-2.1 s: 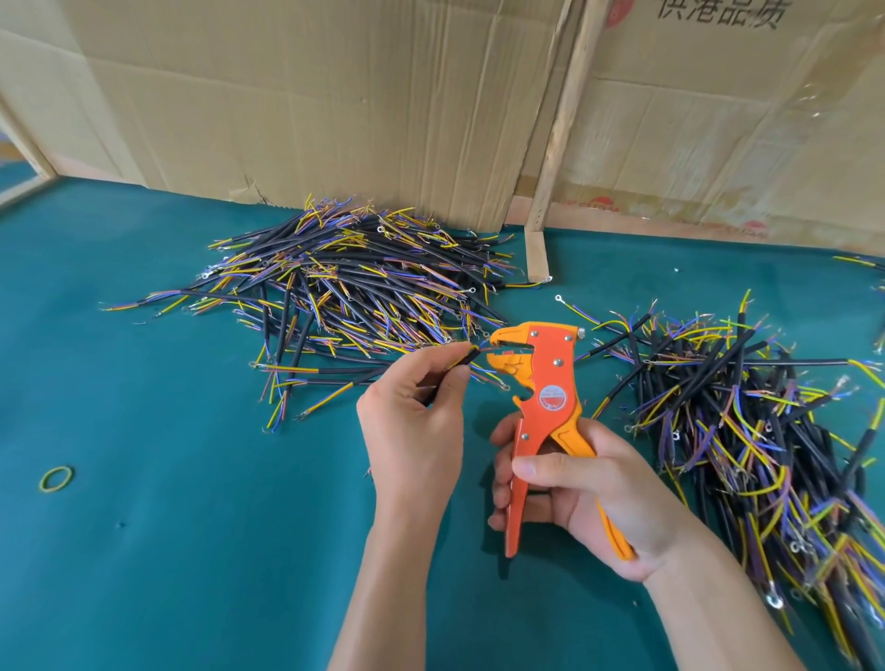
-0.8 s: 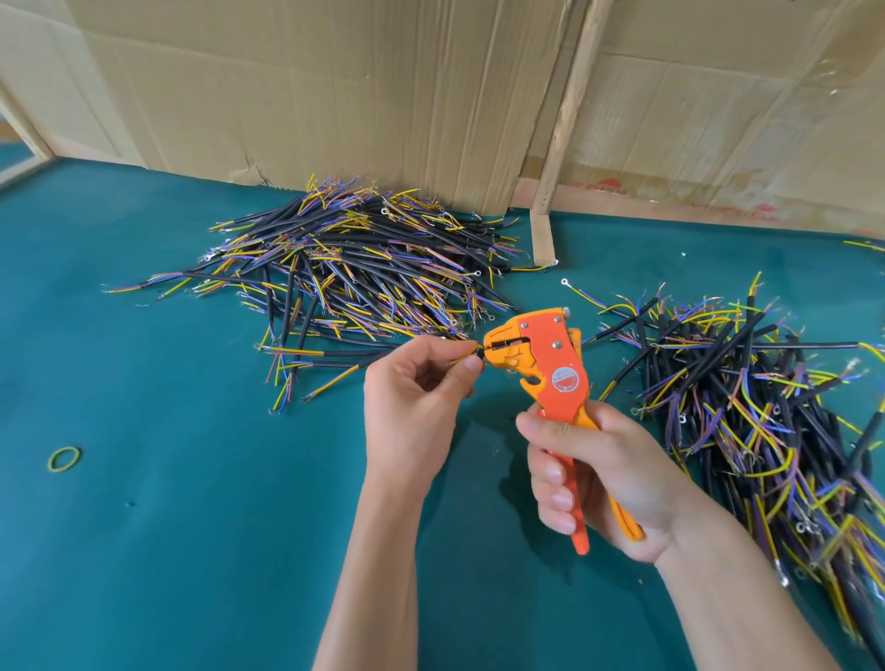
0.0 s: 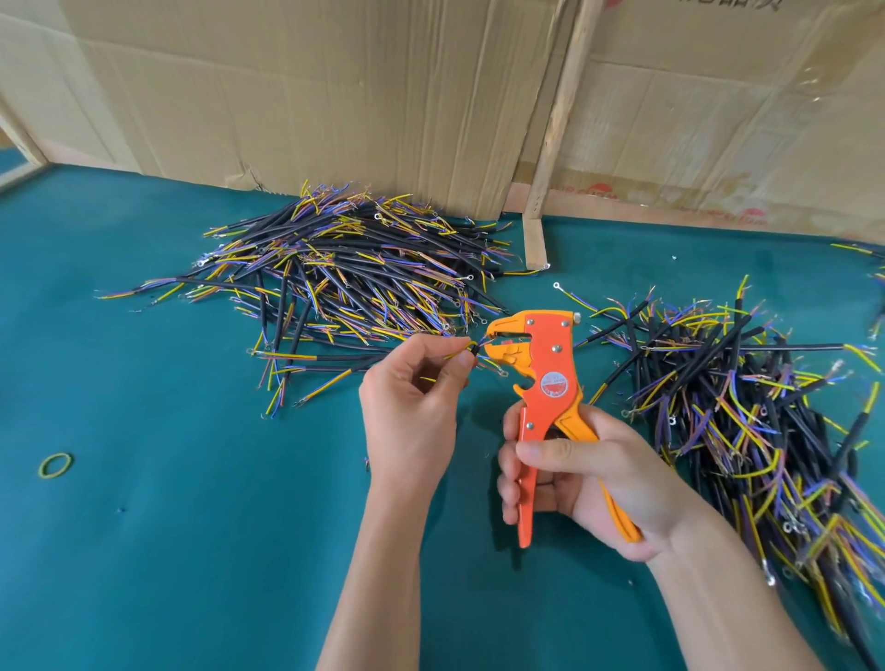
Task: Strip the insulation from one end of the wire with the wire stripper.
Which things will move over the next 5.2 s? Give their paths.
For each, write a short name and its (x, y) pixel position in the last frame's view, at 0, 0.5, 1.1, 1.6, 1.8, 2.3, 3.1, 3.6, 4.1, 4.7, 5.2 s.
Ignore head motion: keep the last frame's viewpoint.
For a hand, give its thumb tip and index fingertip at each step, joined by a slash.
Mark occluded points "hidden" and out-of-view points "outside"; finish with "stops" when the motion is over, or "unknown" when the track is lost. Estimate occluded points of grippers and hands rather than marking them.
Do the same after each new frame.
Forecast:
orange wire stripper: (553, 398) (550, 403) (553, 400) (556, 394) (560, 391) (558, 398) (560, 403) (562, 405) (554, 404) (570, 389) (613, 378)
left hand: (465, 356)/(470, 349) (462, 354)/(470, 349) (462, 355)/(472, 347) (466, 359)/(477, 350) (468, 356)/(478, 349) (457, 350)/(469, 346) (463, 350)/(474, 349) (464, 359)/(477, 352) (461, 359)/(471, 357) (449, 350)/(461, 347) (444, 345)/(457, 343)
right hand: (511, 457)/(502, 435) (508, 465)/(498, 441) (504, 454)/(510, 447) (500, 421)/(530, 443) (507, 422)/(525, 435) (523, 454)/(503, 436) (518, 439)/(514, 446) (523, 437)/(519, 449) (507, 429)/(528, 452) (525, 440)/(505, 418) (555, 420)/(538, 390)

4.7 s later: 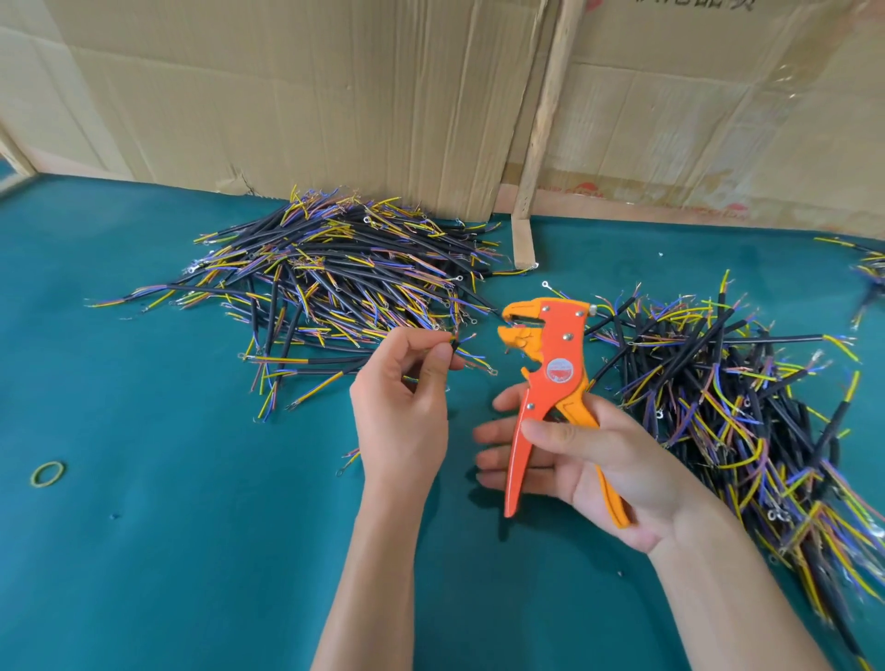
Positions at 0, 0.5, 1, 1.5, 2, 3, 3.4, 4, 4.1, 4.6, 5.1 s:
orange wire stripper: (556, 385) (597, 373) (555, 408) (557, 415) (561, 417) (568, 417) (566, 419) (588, 413) (588, 411) (585, 415) (574, 419)
black wire with colored leads: (416, 374) (416, 369) (444, 379) (446, 380) (446, 383) (450, 383) (449, 383) (462, 383) (460, 381) (451, 383) (459, 385)
left hand: (438, 350)/(449, 347) (433, 345)/(445, 342) (464, 357)/(476, 352) (468, 360)/(480, 357) (468, 359)/(480, 360) (476, 364)/(488, 364) (475, 364)/(486, 365) (489, 361)/(499, 360) (487, 357)/(497, 358) (477, 355)/(487, 354) (485, 365)/(489, 366)
right hand: (512, 436)/(494, 416) (542, 416)/(526, 387) (516, 470)/(496, 440) (505, 469)/(502, 453) (514, 465)/(514, 460) (519, 461)/(524, 461) (513, 456)/(525, 462) (531, 441)/(551, 453) (522, 437)/(553, 455) (532, 467)/(524, 449) (527, 480)/(517, 451)

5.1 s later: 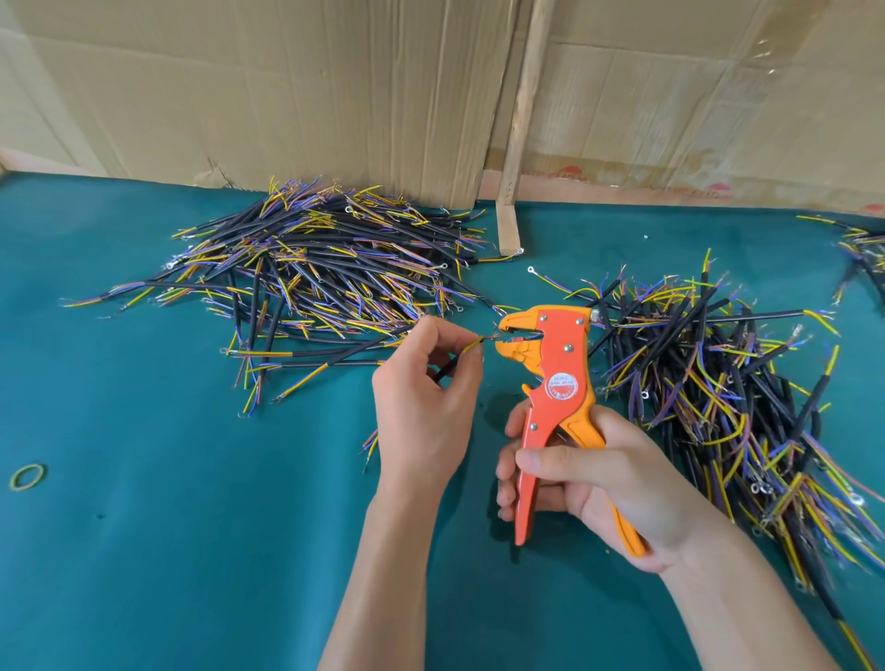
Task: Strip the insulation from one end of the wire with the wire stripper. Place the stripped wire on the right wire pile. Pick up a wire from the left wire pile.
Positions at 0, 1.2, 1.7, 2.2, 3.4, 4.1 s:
orange wire stripper: (559, 401) (582, 386) (587, 381) (584, 384) (609, 383) (604, 385)
black wire with colored leads: (444, 372) (438, 361) (585, 248) hidden hidden hidden
black wire with colored leads: hidden hidden hidden hidden (473, 187) (494, 333)
left hand: (470, 351)/(474, 352) (447, 351)/(467, 336) (594, 241)/(603, 271) (620, 245)/(630, 250) (465, 204)/(479, 188) (517, 334)/(509, 280)
right hand: (513, 464)/(504, 436) (524, 423)/(514, 404) (562, 372)/(522, 393) (513, 400)/(534, 417) (538, 416)/(549, 416) (559, 430)/(513, 401)

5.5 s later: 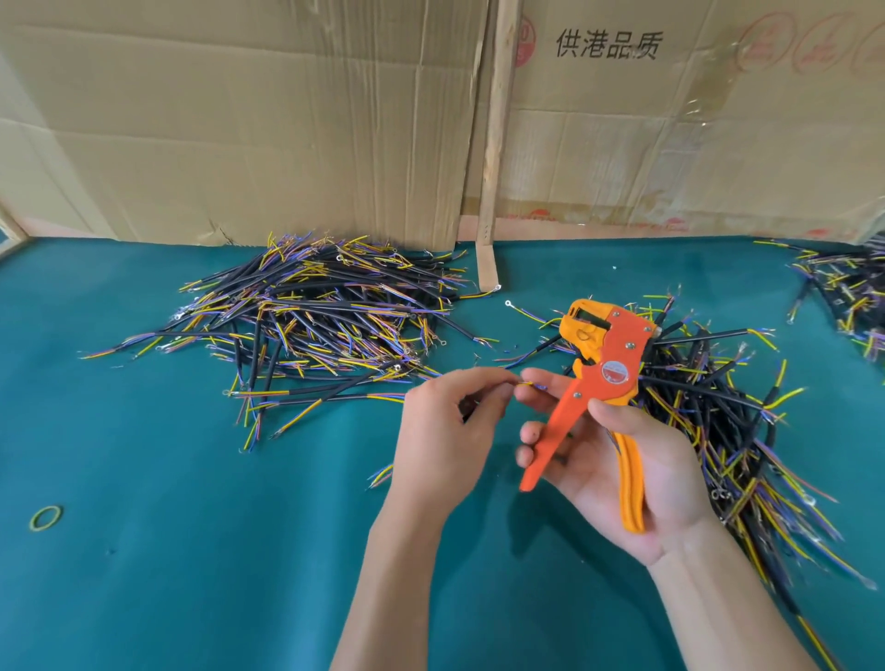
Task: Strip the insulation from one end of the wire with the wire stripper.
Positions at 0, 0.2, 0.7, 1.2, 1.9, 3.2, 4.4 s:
orange wire stripper: (606, 386) (608, 386) (606, 386) (572, 404) (532, 424) stops
black wire with colored leads: (467, 408) (472, 417) (465, 418) (432, 407) (422, 408) (419, 405) (430, 406)
left hand: (500, 389)/(519, 383) (500, 395)/(516, 401) (512, 399)/(505, 394) (458, 373)/(466, 381) (455, 374)/(464, 377) (450, 374)/(458, 380) (458, 383)/(468, 384)
right hand: (586, 406)/(517, 381) (587, 409)/(521, 388) (588, 406)/(521, 385) (532, 438)/(499, 420) (487, 481)/(477, 459) (496, 481)/(481, 454) (481, 470)/(499, 468)

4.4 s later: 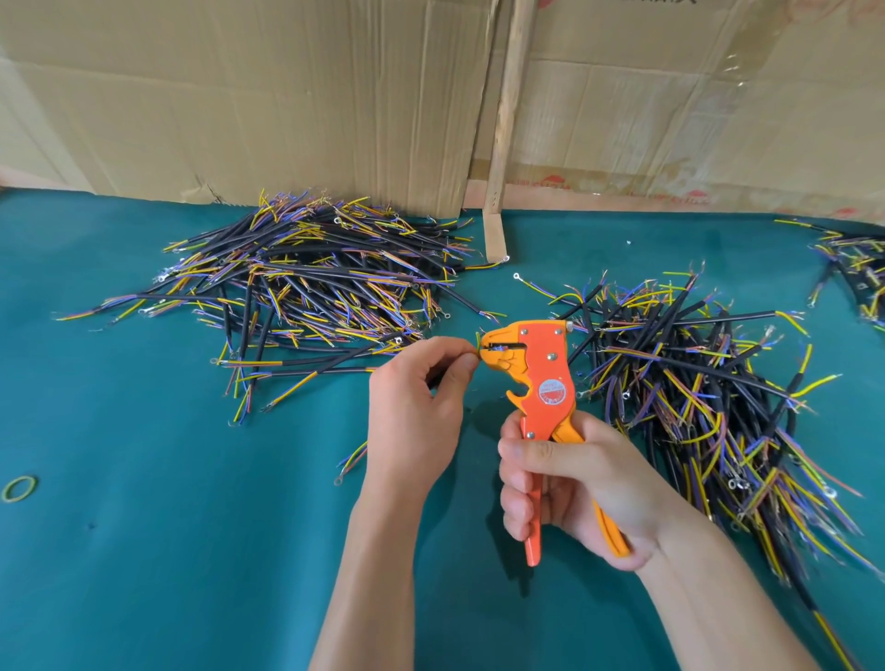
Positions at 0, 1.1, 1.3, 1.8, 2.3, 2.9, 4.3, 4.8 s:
orange wire stripper: (549, 407) (604, 375) (589, 379) (603, 372) (588, 377) (580, 382) (608, 360) (528, 327)
black wire with colored leads: (434, 382) (459, 398) (464, 399) (461, 386) (470, 394) (465, 397) (474, 396) (473, 388)
left hand: (465, 359)/(475, 360) (494, 385)/(505, 362) (493, 392)/(521, 353) (499, 356)/(491, 376) (496, 374)/(490, 372) (497, 376)/(491, 364) (486, 364)/(485, 367) (488, 364)/(483, 367)
right hand: (491, 454)/(509, 452) (550, 416)/(528, 377) (531, 423)/(508, 374) (554, 402)/(509, 359) (540, 420)/(513, 365) (531, 427)/(507, 371) (546, 400)/(538, 366) (502, 370)/(504, 352)

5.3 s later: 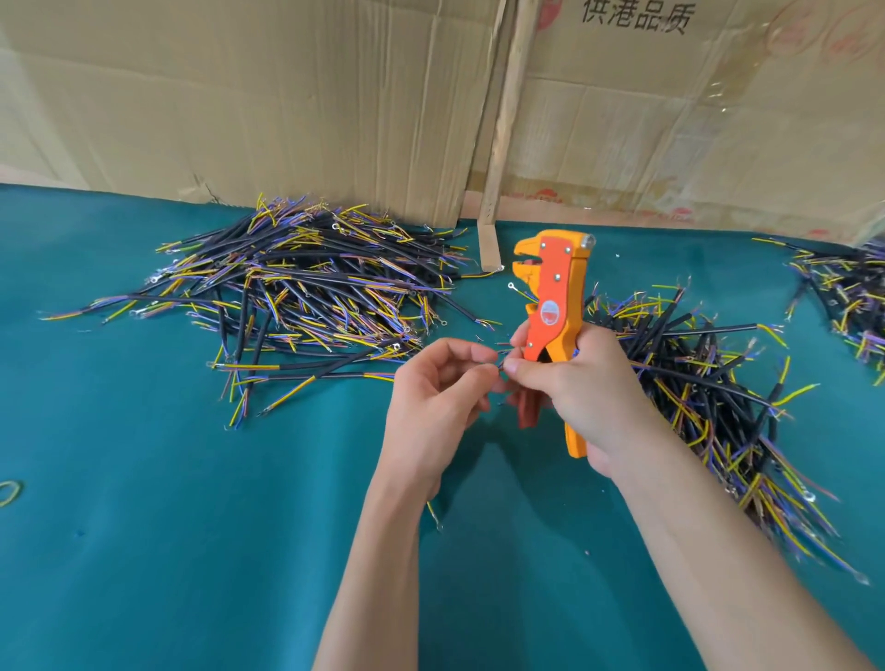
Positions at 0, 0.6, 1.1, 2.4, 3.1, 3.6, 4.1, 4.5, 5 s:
orange wire stripper: (553, 328) (549, 341) (547, 335) (555, 424) (561, 425) (570, 415) (560, 419) (593, 403) (615, 397)
black wire with colored leads: (473, 394) (471, 400) (475, 395) (449, 391) (458, 400) (455, 392) (445, 390) (472, 384) (444, 433)
left hand: (490, 372)/(493, 365) (488, 377)/(486, 367) (488, 357)/(492, 378) (473, 361)/(478, 361) (477, 380)/(485, 377) (481, 376)/(492, 366) (470, 365)/(479, 380) (504, 362)/(486, 397) (479, 388)/(506, 389)
right hand: (508, 363)/(513, 350) (493, 381)/(507, 355) (509, 359)/(509, 345) (516, 477)/(497, 452) (507, 450)/(523, 466) (514, 441)/(511, 436) (518, 454)/(492, 434) (552, 425)/(515, 401) (565, 421)/(538, 376)

